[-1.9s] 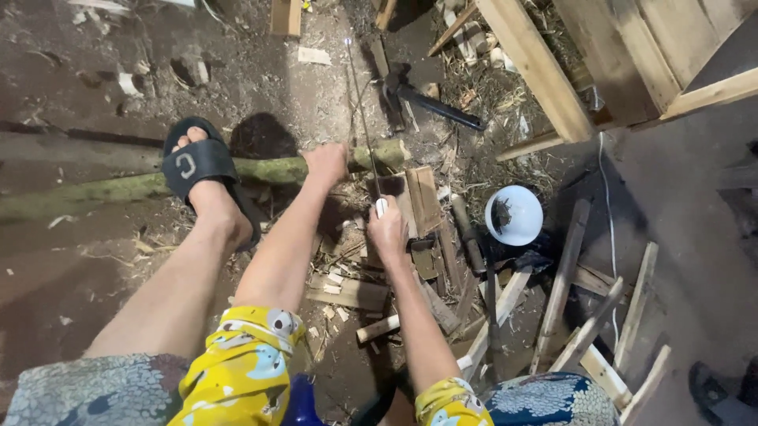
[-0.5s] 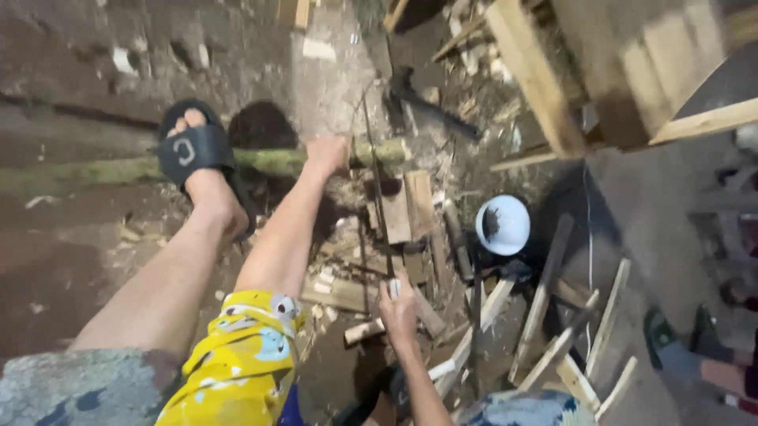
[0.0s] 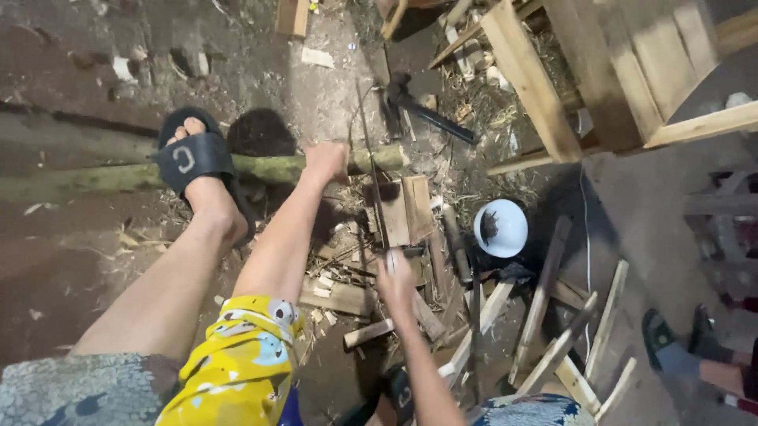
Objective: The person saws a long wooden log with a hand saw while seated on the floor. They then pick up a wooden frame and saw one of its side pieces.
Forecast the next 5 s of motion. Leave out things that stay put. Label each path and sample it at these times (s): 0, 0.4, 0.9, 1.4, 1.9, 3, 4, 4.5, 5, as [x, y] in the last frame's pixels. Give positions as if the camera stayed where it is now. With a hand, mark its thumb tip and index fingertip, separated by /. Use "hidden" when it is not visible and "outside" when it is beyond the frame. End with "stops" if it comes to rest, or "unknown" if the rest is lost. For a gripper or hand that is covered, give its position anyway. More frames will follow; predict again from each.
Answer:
hand saw: [378, 204] [384, 234] [385, 225] [382, 228] [382, 243] [376, 248] [367, 234] [364, 231] [362, 242]
left hand: [342, 182]/[340, 160] [338, 176]/[346, 164] [350, 178]/[343, 156] [346, 180]/[340, 160] [332, 171]/[338, 166] [324, 197]/[340, 148] [320, 191]/[334, 146] [321, 181]/[334, 136] [321, 175]/[327, 146]
right hand: [374, 262]/[383, 259] [384, 297]/[396, 280] [378, 283]/[381, 287] [379, 289]/[391, 280] [380, 303]/[388, 284] [371, 291]/[384, 267] [363, 285]/[371, 266] [357, 286]/[371, 267] [352, 294]/[371, 268]

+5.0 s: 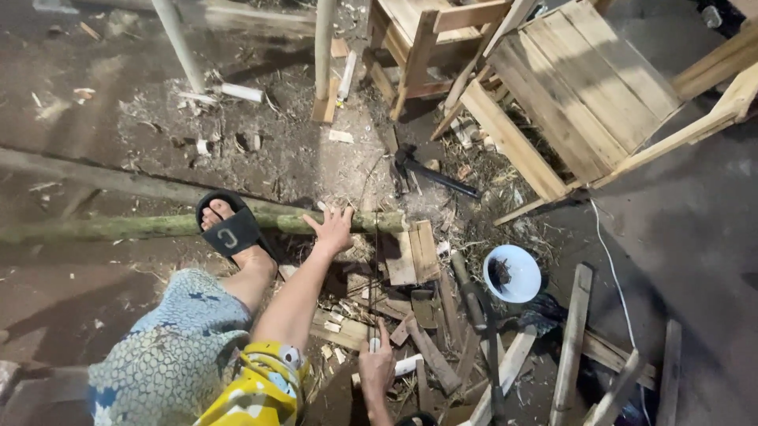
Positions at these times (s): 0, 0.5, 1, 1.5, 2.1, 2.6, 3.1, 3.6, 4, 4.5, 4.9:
hand saw: [375, 293] [380, 288] [379, 253] [379, 250] [381, 290] [381, 294] [381, 277] [374, 277] [373, 281] [383, 318] [375, 275]
left hand: [341, 235]/[347, 213] [346, 243]/[351, 213] [348, 244]/[353, 218] [350, 248]/[354, 223] [351, 250]/[353, 222] [353, 250]/[352, 227] [350, 239]/[352, 225] [339, 245]/[343, 226] [342, 250]/[343, 225] [347, 247]/[342, 223] [343, 242]/[343, 222]
right hand: [366, 342]/[383, 319] [372, 339]/[389, 314] [375, 304]/[379, 272] [374, 293]/[378, 265] [375, 342]/[385, 314] [373, 348]/[380, 321] [376, 325]/[385, 304] [365, 326]/[376, 302] [369, 336]/[377, 311] [381, 388]/[395, 368] [368, 329]/[374, 318]

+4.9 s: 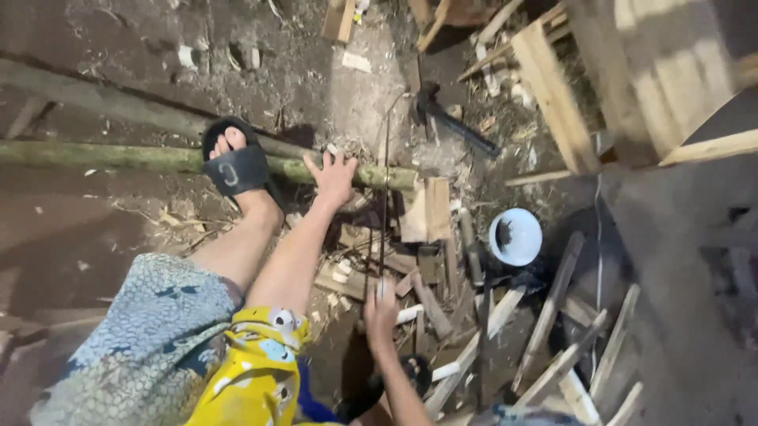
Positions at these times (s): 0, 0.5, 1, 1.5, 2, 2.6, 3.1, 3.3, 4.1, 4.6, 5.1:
hand saw: [384, 234] [380, 261] [382, 252] [383, 249] [398, 246] [412, 236] [403, 227] [404, 233] [393, 234] [395, 238] [397, 229]
left hand: [348, 189]/[351, 166] [345, 194]/[348, 174] [349, 193]/[348, 170] [342, 205]/[349, 164] [337, 219]/[341, 177] [335, 226]/[334, 192] [334, 253]/[327, 223] [337, 268]/[330, 247] [337, 285]/[329, 266] [372, 273]/[368, 249] [373, 271]/[370, 253]
right hand: [372, 291]/[378, 280] [369, 319]/[379, 317] [383, 304]/[378, 306] [370, 303]/[380, 293] [388, 300]/[396, 302] [394, 294]/[411, 280] [368, 299]/[403, 277] [367, 298]/[405, 280] [369, 283]/[377, 281] [367, 287]/[376, 282] [378, 280]/[380, 278]

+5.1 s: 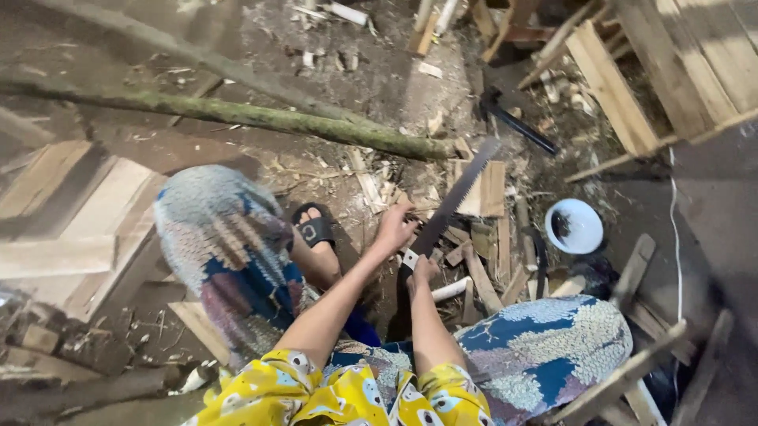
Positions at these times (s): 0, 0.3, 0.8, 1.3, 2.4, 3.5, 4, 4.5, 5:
hand saw: [445, 211] [464, 209] [467, 208] [477, 197] [486, 198] stops
wooden frame with two crossbars: [646, 400] [646, 400] [646, 400] [646, 400] [646, 400] outside [718, 347] outside [595, 124]
left hand: [418, 224]/[417, 208] [412, 227]/[412, 213] [411, 230]/[411, 218] [407, 228]/[406, 217] [404, 232]/[401, 219] [415, 240]/[413, 227] [429, 235]/[430, 221] [429, 108]/[418, 63] [429, 50]/outside
right hand: [423, 255]/[426, 255] [442, 253]/[440, 254] [445, 253]/[457, 253] [446, 239]/[469, 230] [479, 184]/[485, 175] [587, 420]/outside unknown

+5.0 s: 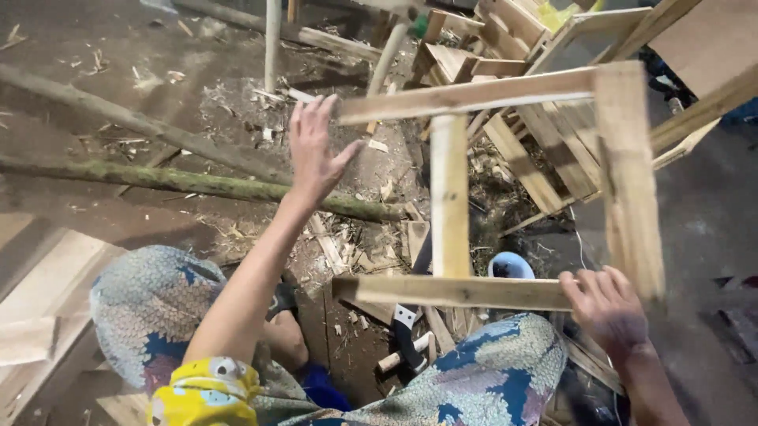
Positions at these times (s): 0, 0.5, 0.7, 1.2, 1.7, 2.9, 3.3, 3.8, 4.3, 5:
wooden frame with two crossbars: [497, 189] [427, 218] [413, 196] [364, 185] [363, 176] [345, 154] [340, 156] [340, 157] [336, 150] [312, 144]
left hand: [366, 140]/[335, 96] [370, 171]/[348, 161] [344, 161]/[321, 155] [295, 168]/[277, 161] [298, 170]/[280, 163] [290, 152]/[281, 139] [288, 156]/[281, 143] [287, 165]/[277, 148] [276, 141]/[261, 117] [254, 142]/[229, 133]
right hand: [576, 283]/[573, 267] [527, 245]/[522, 250] [512, 232]/[494, 228] [461, 217]/[485, 197] [446, 199]/[459, 194] [419, 205]/[438, 193] [407, 209]/[427, 193] [401, 219]/[422, 205] [401, 203]/[418, 197] [380, 195]/[396, 184]

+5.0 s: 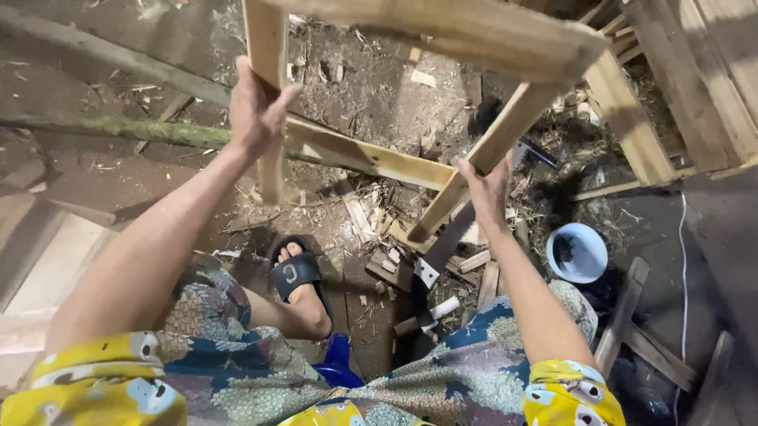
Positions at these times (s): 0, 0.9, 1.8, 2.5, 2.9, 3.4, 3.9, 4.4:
wooden frame with two crossbars: [391, 101] [376, 131] [374, 131] [396, 121] [382, 106] [369, 5] outside outside
left hand: [301, 83]/[270, 69] [291, 84]/[263, 77] [291, 71]/[258, 71] [285, 107]/[264, 75] [276, 99]/[252, 68] outside outside outside
right hand: [457, 159]/[478, 145] [458, 154]/[477, 142] [460, 151]/[483, 144] [475, 161]/[518, 138] [450, 158]/[513, 141] [448, 53]/[517, 24] outside outside

